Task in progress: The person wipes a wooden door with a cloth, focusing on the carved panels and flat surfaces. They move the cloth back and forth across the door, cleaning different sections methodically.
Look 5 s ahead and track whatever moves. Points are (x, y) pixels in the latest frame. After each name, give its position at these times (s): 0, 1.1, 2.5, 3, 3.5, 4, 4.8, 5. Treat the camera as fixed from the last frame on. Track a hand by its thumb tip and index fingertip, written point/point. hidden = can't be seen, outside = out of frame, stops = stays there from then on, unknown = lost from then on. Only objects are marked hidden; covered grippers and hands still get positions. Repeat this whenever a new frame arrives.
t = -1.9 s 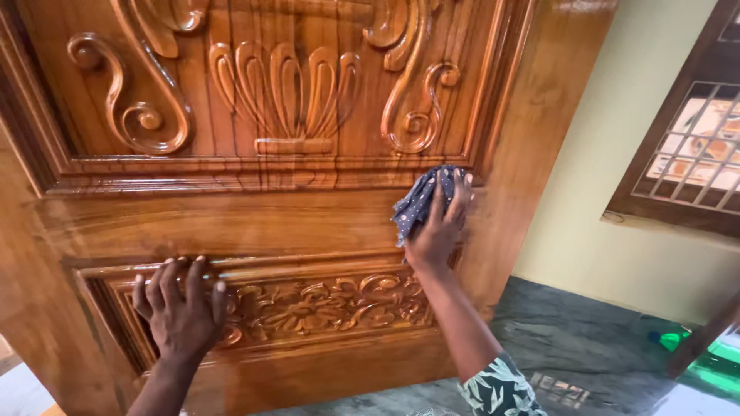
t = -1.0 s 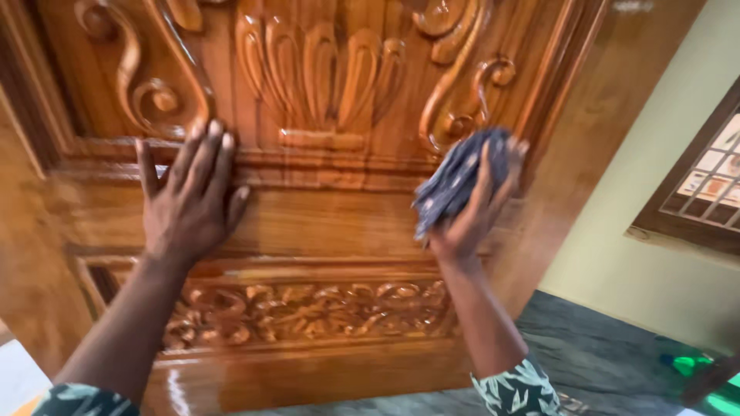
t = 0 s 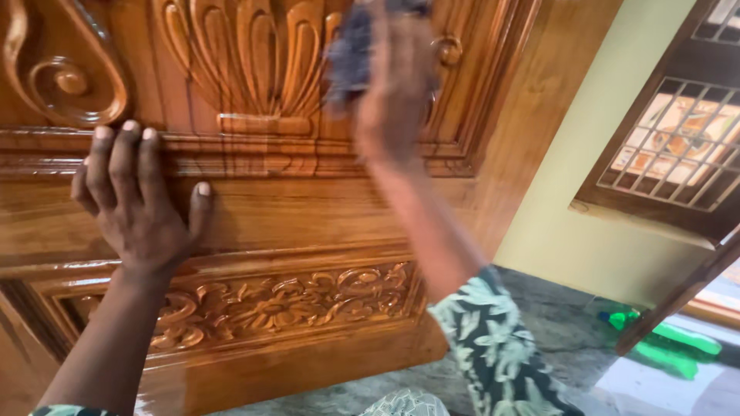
dark blue dotted cloth: (372, 52) (305, 149) (41, 218) (432, 186) (72, 258) (385, 237) (29, 277) (197, 217)
left hand: (193, 188)/(147, 138) (238, 185)/(218, 135) (189, 302)/(144, 280) (209, 324)/(167, 308) (232, 325)/(177, 308) (207, 322)/(174, 303) (217, 327)/(187, 305) (199, 321)/(169, 300)
right hand: (364, 62)/(378, 13) (334, 154)/(304, 120) (50, 229)/(21, 192) (419, 175)/(438, 160) (59, 293)/(28, 248) (378, 238)/(379, 215) (49, 285)/outside (196, 242)/(189, 217)

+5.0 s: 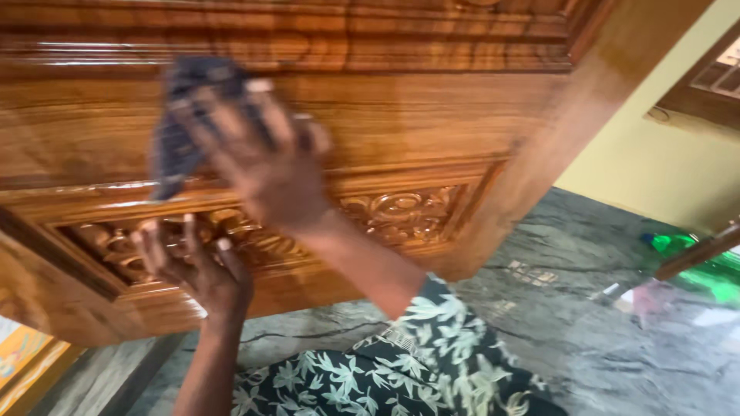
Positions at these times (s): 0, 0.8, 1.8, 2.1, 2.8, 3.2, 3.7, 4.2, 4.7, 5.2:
dark blue dotted cloth: (206, 118) (255, 190) (444, 246) (424, 247) (111, 246) (258, 246) (379, 209) (273, 223) (437, 211) (222, 247)
left hand: (220, 238)/(185, 214) (255, 191)/(217, 178) (251, 205)/(227, 169) (239, 232)/(210, 206) (261, 283)/(228, 268) (246, 280)/(184, 279) (241, 275)/(177, 274) (248, 273)/(191, 271) (267, 284)/(219, 272) (267, 284)/(226, 268)
right hand: (209, 149)/(196, 116) (237, 230)/(240, 200) (431, 260)/(454, 241) (420, 257)/(436, 243) (67, 275)/(29, 258) (234, 281)/(228, 265) (377, 219)/(388, 198) (249, 262)/(237, 235) (416, 206)/(443, 197) (196, 285)/(185, 259)

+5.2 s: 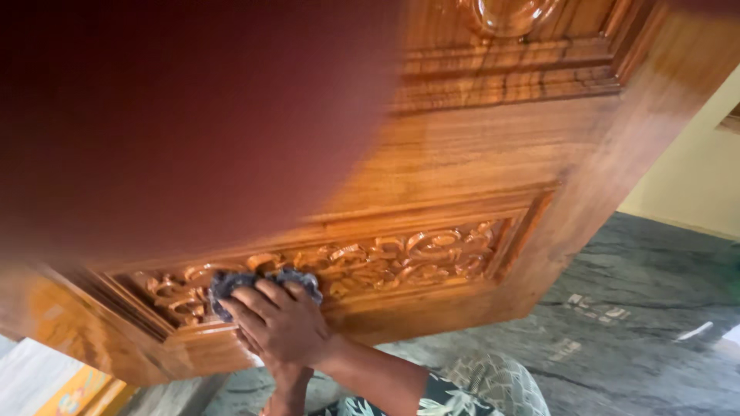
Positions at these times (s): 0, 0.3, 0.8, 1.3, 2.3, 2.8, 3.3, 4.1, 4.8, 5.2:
dark blue dotted cloth: (261, 291) (358, 259) (405, 288) (341, 286) (138, 333) (341, 324) (177, 306) (362, 228) (68, 254) (333, 248)
left hand: (305, 325)/(266, 309) (301, 321)/(262, 308) (313, 324)/(274, 310) (369, 314)/(366, 302) (167, 330)/(128, 330) (360, 337)/(342, 319) (194, 316)/(169, 304) (389, 264)/(398, 243) (106, 254)/(73, 247) (360, 246)/(358, 229)
right hand: (237, 329)/(228, 304) (357, 260)/(355, 246) (406, 297)/(424, 275) (416, 253)/(431, 222) (404, 252)/(415, 224) (407, 254)/(418, 226) (399, 265)/(416, 239) (394, 304)/(411, 275) (391, 309)/(403, 282) (387, 328)/(404, 293)

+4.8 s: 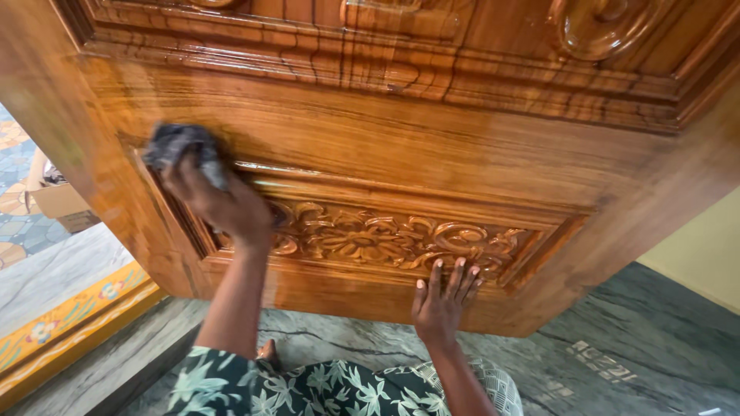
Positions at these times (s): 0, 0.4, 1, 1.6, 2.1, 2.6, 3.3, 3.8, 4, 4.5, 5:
dark blue dotted cloth: (187, 154) (397, 206) (391, 182) (487, 214) (353, 174) (382, 135) (503, 173) (345, 167) (492, 182) (230, 136) (470, 171)
left hand: (213, 162)/(192, 148) (421, 211)/(424, 195) (254, 179)/(238, 150) (273, 185)/(255, 155) (281, 193)/(250, 163) (280, 196)/(249, 160) (281, 196)/(250, 160) (271, 197)/(243, 163) (268, 200)/(238, 166) (256, 209)/(204, 175) (267, 197)/(253, 163)
right hand: (420, 282)/(439, 260) (418, 294)/(442, 267) (358, 188)/(364, 162) (451, 207)/(470, 190) (310, 193)/(328, 156) (366, 135)/(349, 115) (481, 173)/(512, 148) (326, 181)/(319, 146) (467, 176)/(485, 146) (213, 161)/(190, 123) (471, 174)/(460, 156)

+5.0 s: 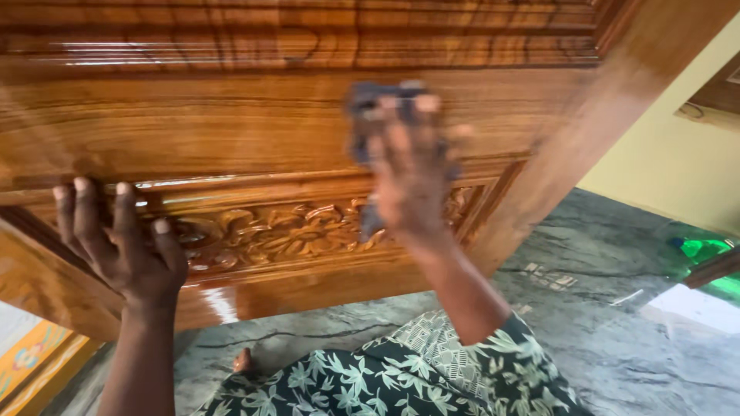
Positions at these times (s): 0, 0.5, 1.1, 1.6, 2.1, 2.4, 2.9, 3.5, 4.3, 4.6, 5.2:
dark blue dotted cloth: (393, 139) (325, 158) (514, 149) (472, 242) (407, 256) (408, 216) (297, 260) (312, 258) (402, 255) (280, 281) (296, 245)
left hand: (155, 220)/(121, 182) (179, 219)/(130, 181) (222, 205)/(190, 166) (230, 215)/(199, 181) (234, 232)/(207, 204) (232, 226)/(209, 200) (231, 256)/(206, 236) (235, 261)/(214, 242) (236, 264)/(214, 246) (239, 287)/(218, 256) (314, 266)/(319, 252)
right hand: (396, 141)/(377, 124) (319, 173)/(305, 151) (507, 157)/(517, 126) (462, 235)/(503, 222) (415, 266)/(442, 252) (370, 220)/(387, 201) (298, 269)/(286, 257) (315, 272)/(315, 248) (397, 261)/(411, 242) (287, 294)/(292, 262) (392, 199)/(412, 165)

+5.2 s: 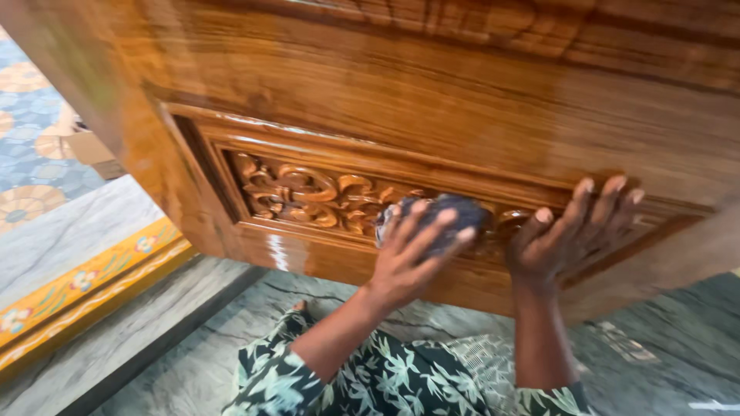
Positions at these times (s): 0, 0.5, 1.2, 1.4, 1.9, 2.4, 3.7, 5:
dark blue dotted cloth: (432, 224) (251, 154) (234, 153) (205, 157) (251, 231) (410, 259) (372, 228) (387, 191)
left hand: (439, 250)/(457, 238) (274, 170)/(259, 147) (244, 169)/(241, 149) (224, 167)/(191, 149) (247, 233)/(229, 217) (415, 261)/(401, 247) (388, 232)/(376, 213) (332, 173)/(321, 142)
right hand: (554, 210)/(591, 182) (549, 216)/(584, 185) (545, 214)/(579, 182) (545, 214)/(580, 182) (544, 212)/(577, 182) (544, 210)/(579, 180) (542, 214)/(572, 185) (352, 193)/(352, 177)

